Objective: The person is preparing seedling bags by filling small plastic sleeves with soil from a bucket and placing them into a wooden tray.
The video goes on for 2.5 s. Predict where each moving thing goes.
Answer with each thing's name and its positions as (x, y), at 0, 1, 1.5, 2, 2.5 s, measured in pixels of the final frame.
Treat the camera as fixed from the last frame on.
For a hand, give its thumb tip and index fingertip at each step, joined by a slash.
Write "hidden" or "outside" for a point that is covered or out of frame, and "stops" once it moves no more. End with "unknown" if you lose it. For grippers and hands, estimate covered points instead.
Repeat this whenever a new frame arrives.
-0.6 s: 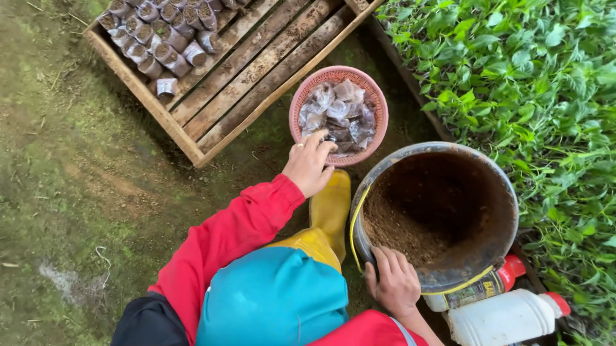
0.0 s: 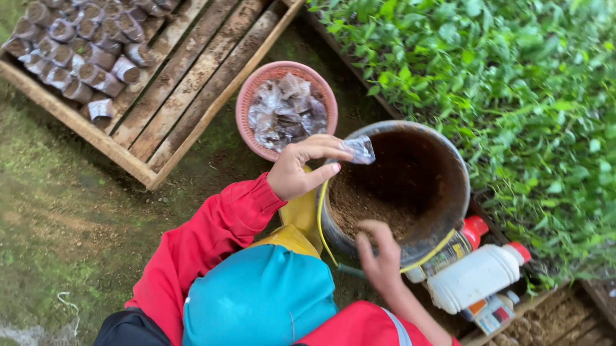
small clear plastic sleeve: (358, 150) (405, 189) (386, 183) (381, 184) (381, 174)
handful of brown soil: hidden hidden hidden (399, 209) (397, 193)
left hand: (339, 167)/(348, 158) (405, 205)/(405, 170) (373, 181)/(379, 186) (376, 185)/(383, 178) (371, 191)/(382, 178)
right hand: (362, 235)/(358, 227) (408, 193)/(412, 193) (374, 215)/(384, 199) (388, 217)/(389, 204) (388, 196)/(389, 186)

